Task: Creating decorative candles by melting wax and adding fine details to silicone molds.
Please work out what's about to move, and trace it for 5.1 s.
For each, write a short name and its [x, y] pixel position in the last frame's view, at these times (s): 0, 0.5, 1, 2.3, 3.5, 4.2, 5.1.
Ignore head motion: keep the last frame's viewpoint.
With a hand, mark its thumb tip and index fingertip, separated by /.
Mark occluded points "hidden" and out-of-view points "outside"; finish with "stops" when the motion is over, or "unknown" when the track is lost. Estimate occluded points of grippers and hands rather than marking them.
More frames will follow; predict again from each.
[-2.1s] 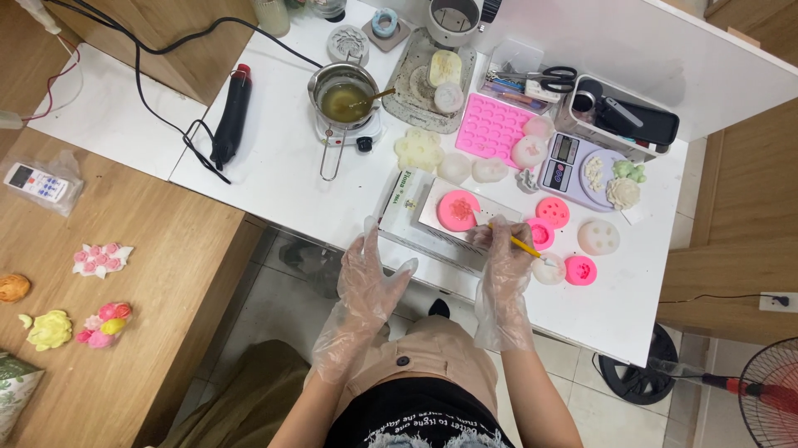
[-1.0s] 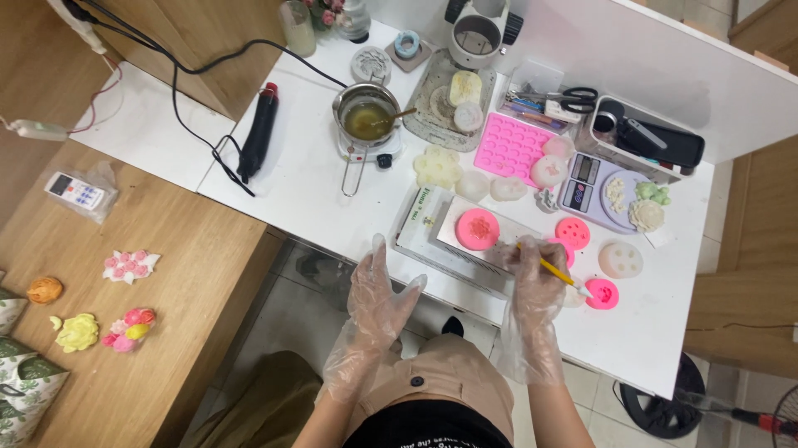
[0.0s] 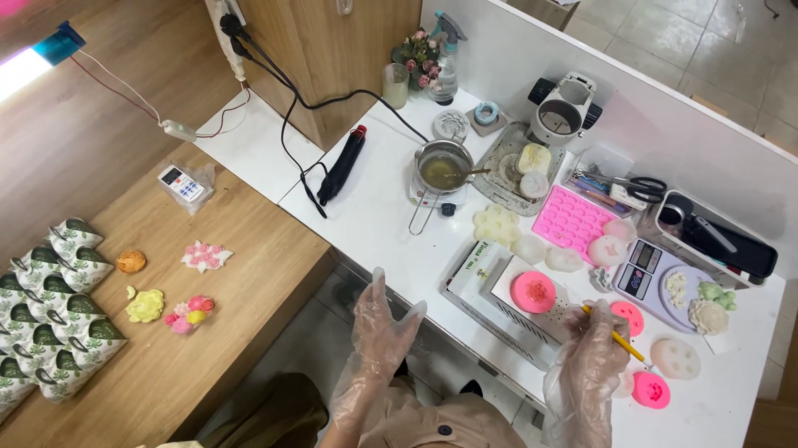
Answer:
yellow-handled craft tool: [620, 340] [628, 338] [632, 338] [654, 270] [447, 279] [440, 291] [454, 229]
left hand: [422, 309]/[376, 272] [408, 303]/[359, 269] [415, 315]/[371, 276] [421, 301]/[410, 295] [432, 177]/[383, 163] [382, 224]/[374, 193] [428, 241]/[434, 242]
right hand: [604, 307]/[598, 312] [612, 301]/[606, 305] [617, 302]/[606, 306] [666, 247]/[636, 252] [423, 278]/[436, 283] [418, 295]/[431, 298] [449, 212]/[440, 227]

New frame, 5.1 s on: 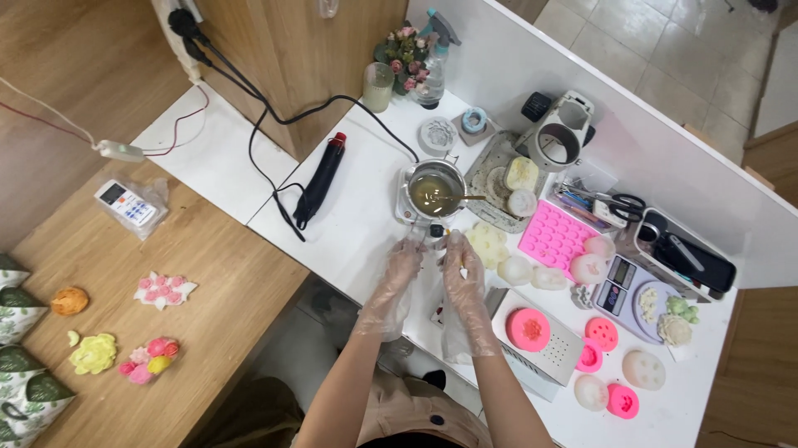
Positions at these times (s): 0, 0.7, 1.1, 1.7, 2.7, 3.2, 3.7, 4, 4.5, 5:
yellow-handled craft tool: [456, 254] [507, 244] [502, 259] [550, 324] hidden hidden [691, 379] [641, 322] [507, 303] [519, 325]
left hand: [418, 249]/[423, 249] [415, 234]/[429, 250] [414, 234]/[427, 249] [411, 231]/[425, 248] [587, 421]/[587, 379] unknown
right hand: [453, 236]/[441, 249] [494, 223]/[478, 225] [490, 234]/[475, 235] [516, 280]/[490, 279] [698, 347]/[669, 335] [681, 342]/[656, 335] [672, 329]/[644, 320] [660, 311]/[614, 300] [535, 319]/[501, 306] [539, 354]/[524, 343]

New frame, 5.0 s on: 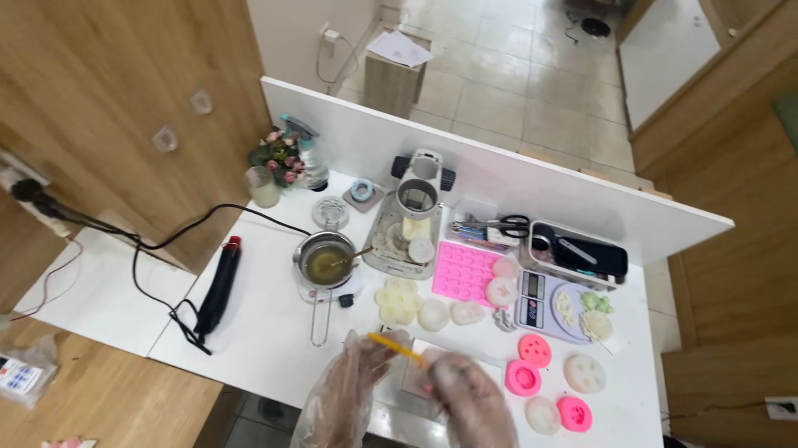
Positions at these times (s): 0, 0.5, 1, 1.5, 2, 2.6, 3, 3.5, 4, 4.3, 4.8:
yellow-handled craft tool: [399, 348] [586, 349] [508, 281] [491, 226] [479, 221] stops
round pink silicone flower mold: [453, 353] [453, 353] [453, 353] [453, 353] [453, 353] [453, 353] [453, 353] [453, 353] [453, 353] [438, 348] [440, 350]
left hand: [356, 336]/[391, 339] [360, 343]/[387, 347] [343, 384]/[362, 377] [330, 425]/[347, 411] [332, 439]/[341, 419] [566, 414]/[541, 421] [620, 429]/[609, 422] outside [432, 401]/[406, 343] [424, 381]/[415, 318] [431, 380]/[431, 326]
right hand: [445, 370]/[436, 363] [612, 339]/[592, 333] [507, 301]/[508, 291] [499, 220]/[498, 220] [495, 214]/[509, 203] [531, 329]/[532, 315] [566, 310]/[561, 292] [582, 343]/[574, 331] [486, 374]/[486, 342] [447, 381]/[463, 325] [444, 377]/[444, 335]

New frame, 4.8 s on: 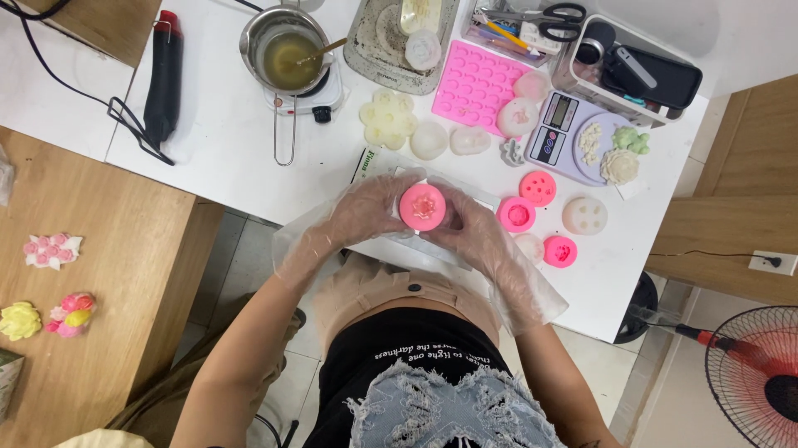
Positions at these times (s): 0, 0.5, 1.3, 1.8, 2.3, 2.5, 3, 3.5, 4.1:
round pink silicone flower mold: [423, 207] [425, 207] [425, 206] [417, 206] [401, 204] [397, 200] [393, 203] [390, 193] [363, 176]
left hand: [411, 233]/[419, 175] [416, 234]/[426, 181] [414, 234]/[421, 179] [409, 230]/[408, 178] [395, 232]/[388, 181] [396, 230]/[384, 179] [395, 233]/[357, 181] [400, 220]/[369, 170] [374, 203]/[345, 153]
right hand: [424, 235]/[432, 187] [423, 236]/[433, 189] [423, 234]/[433, 186] [420, 232]/[421, 182] [409, 227]/[403, 173] [406, 225]/[397, 174] [410, 221]/[390, 175] [406, 224]/[402, 173] [383, 206]/[377, 159]

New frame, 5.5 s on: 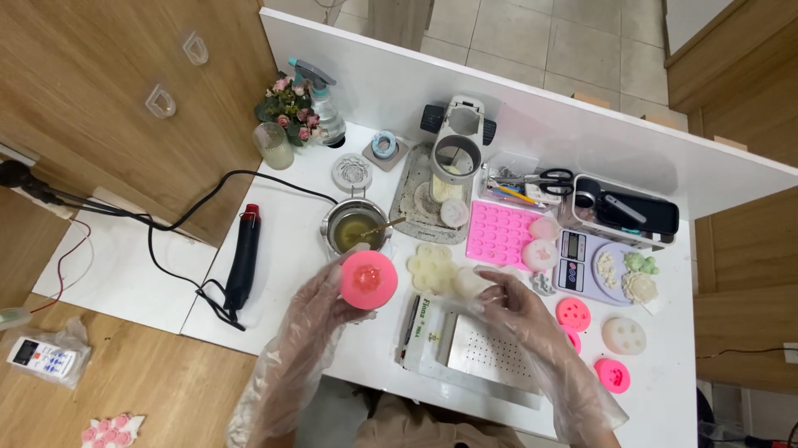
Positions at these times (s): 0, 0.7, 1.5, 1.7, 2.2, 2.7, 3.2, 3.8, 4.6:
round pink silicone flower mold: [368, 279] [349, 338] [306, 333] [310, 285] [382, 173] [398, 164] [434, 194] [427, 195] [387, 167]
left hand: [335, 269]/[357, 253] [308, 333]/[329, 311] [256, 340]/[292, 302] [259, 295]/[292, 258] [356, 162]/[373, 162] [388, 148]/[396, 153] [435, 180]/[437, 185] [424, 181]/[426, 184] [374, 146]/[384, 154]
right hand: [477, 310]/[478, 273] [429, 171]/[460, 161] [486, 191]/[512, 178] [509, 238]/[529, 220] [550, 313]/[570, 299] [588, 323]/[607, 311] [585, 341]/[601, 330] [584, 341]/[600, 331] [581, 326]/[585, 319]

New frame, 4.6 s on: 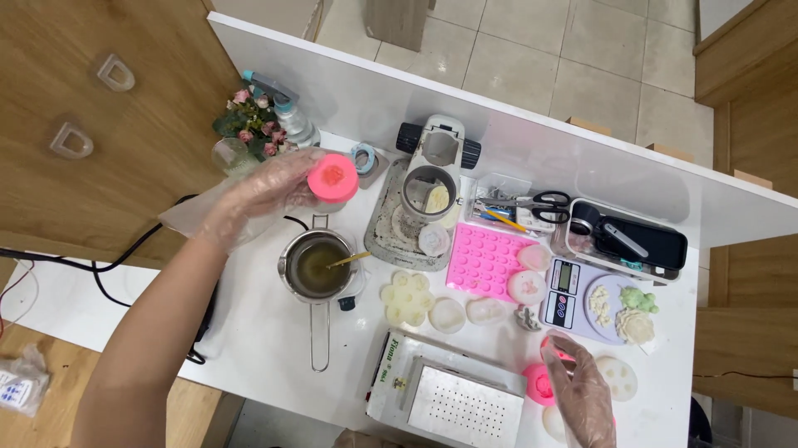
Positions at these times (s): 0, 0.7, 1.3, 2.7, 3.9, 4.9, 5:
yellow-handled craft tool: [504, 220] [504, 220] [485, 208] [416, 237] [390, 214] [385, 211] [383, 210]
round pink silicone flower mold: [333, 178] [304, 285] [307, 286] [208, 274] [217, 259] stops
left hand: [312, 158]/[332, 160] [258, 271]/[310, 253] [281, 289]/[314, 249] [218, 313]/[218, 235] [218, 291]/[230, 229] stops
right hand: [546, 352]/[555, 339] [506, 213]/[508, 201] [495, 207]/[505, 210] [442, 256]/[448, 252] [427, 228]/[414, 227] [406, 233]/[410, 238] [406, 231]/[408, 236]

